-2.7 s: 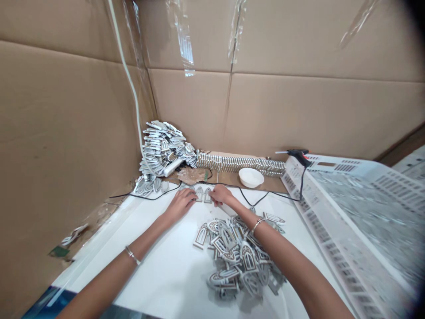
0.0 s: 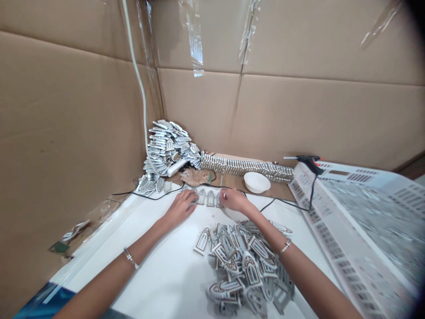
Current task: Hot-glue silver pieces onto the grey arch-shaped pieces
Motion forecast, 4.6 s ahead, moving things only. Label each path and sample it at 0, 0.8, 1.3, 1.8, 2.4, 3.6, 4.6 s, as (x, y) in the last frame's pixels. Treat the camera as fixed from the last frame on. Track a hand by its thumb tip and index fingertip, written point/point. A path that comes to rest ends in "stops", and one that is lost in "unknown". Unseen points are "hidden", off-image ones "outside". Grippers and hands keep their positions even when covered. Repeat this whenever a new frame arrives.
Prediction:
grey arch-shaped piece: hidden (218, 225) (233, 207) (231, 203) (230, 202) hidden hidden
grey arch-shaped piece: hidden hidden hidden (213, 239) (215, 231) (231, 203) hidden
black power cord: (264, 207) (264, 207) (264, 207) (264, 207) (264, 207) (264, 207) (262, 196)
left hand: (195, 204)/(199, 199) (203, 210)/(203, 207) (218, 244)/(219, 235) (217, 254)/(218, 238) (217, 248)/(212, 236) (244, 211)/(238, 210) (251, 215)/(247, 211)
right hand: (222, 202)/(221, 203) (223, 224)/(216, 222) (236, 205)/(230, 208) (234, 211)/(230, 204) (236, 204)/(232, 199) (251, 204)/(250, 201) (267, 200)/(265, 199)

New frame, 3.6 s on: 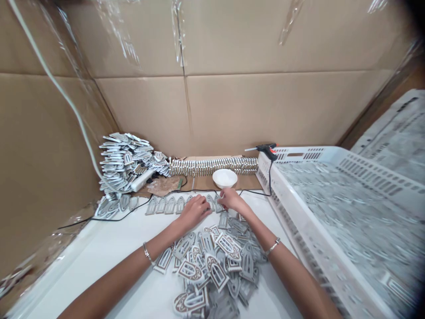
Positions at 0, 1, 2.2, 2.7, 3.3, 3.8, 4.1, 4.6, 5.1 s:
black power cord: (240, 192) (230, 191) (229, 178) (230, 185) stops
grey arch-shaped piece: (224, 220) (224, 220) (224, 220) (224, 220) (223, 219) (230, 210) (227, 206) stops
left hand: (212, 211)/(208, 210) (219, 213)/(216, 210) (212, 179)/(213, 176) (214, 188)/(214, 187) (218, 211)/(219, 200) (215, 213)/(218, 200) (216, 214)/(219, 199) (211, 215)/(215, 198) (204, 216)/(206, 197)
right hand: (220, 201)/(220, 198) (232, 195)/(230, 194) (236, 178)/(235, 170) (242, 172)/(238, 169) (226, 217)/(231, 216) (232, 208)/(233, 211) (231, 201)/(231, 204) (230, 201)/(231, 202) (230, 201)/(231, 199)

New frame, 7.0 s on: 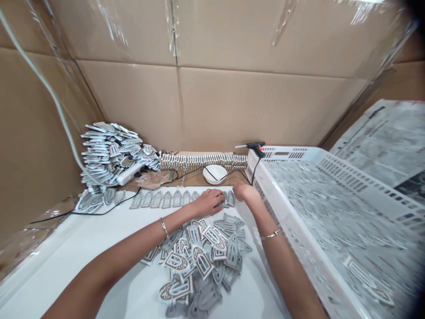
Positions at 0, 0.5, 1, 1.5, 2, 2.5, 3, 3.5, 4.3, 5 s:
grey arch-shaped piece: (152, 249) (152, 249) (152, 249) (152, 249) (152, 249) (152, 249) (152, 249) (152, 249) (150, 252) (123, 238)
left hand: (223, 208)/(225, 203) (223, 208)/(224, 203) (210, 206)/(212, 197) (141, 211)/(144, 199) (145, 211)/(145, 202) (143, 205)/(143, 201) (141, 206)/(143, 202) (154, 208)/(155, 200) (143, 275)/(160, 246) (125, 247)/(132, 237)
right hand: (228, 193)/(230, 189) (234, 202)/(235, 202) (230, 195)/(233, 193) (224, 197)/(230, 195) (224, 197)/(229, 192) (228, 199)/(230, 196) (233, 196)/(231, 193) (218, 201)/(215, 191) (195, 221)/(193, 213) (190, 221)/(189, 215)

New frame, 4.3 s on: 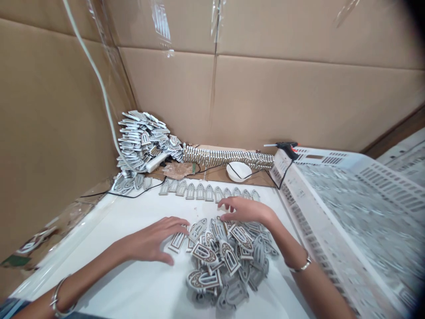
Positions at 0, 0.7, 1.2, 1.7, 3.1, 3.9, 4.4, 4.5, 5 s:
grey arch-shaped piece: (177, 239) (153, 222) (147, 214) (148, 212) (156, 205) stops
grey arch-shaped piece: hidden (198, 230) (198, 229) (185, 222) (165, 202) stops
grey arch-shaped piece: hidden hidden hidden hidden (189, 238) (192, 221) (179, 210) (177, 208) (174, 205)
left hand: (175, 261)/(189, 236) (156, 232)/(162, 224) (153, 223)/(162, 211) (151, 222)/(156, 206) (156, 211)/(161, 200) stops
right hand: (223, 217)/(219, 209) (218, 217)/(215, 210) (203, 225)/(201, 220) (187, 211)/(186, 210) (192, 231)/(188, 221) (193, 208)/(192, 209) (183, 211)/(182, 211) (181, 209)/(180, 210) (193, 243)/(189, 237)

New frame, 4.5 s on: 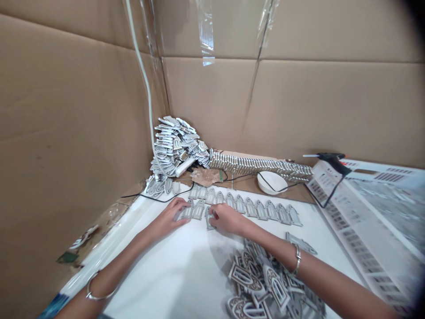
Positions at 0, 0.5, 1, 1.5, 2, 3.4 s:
grey arch-shaped piece: hidden hidden (234, 255) (222, 222) (220, 219) (217, 221)
right hand: (213, 220)/(211, 221) (234, 263)/(226, 254) (238, 278)/(233, 262) (222, 229)/(220, 230) (224, 236)/(225, 240) (246, 237)/(243, 234)

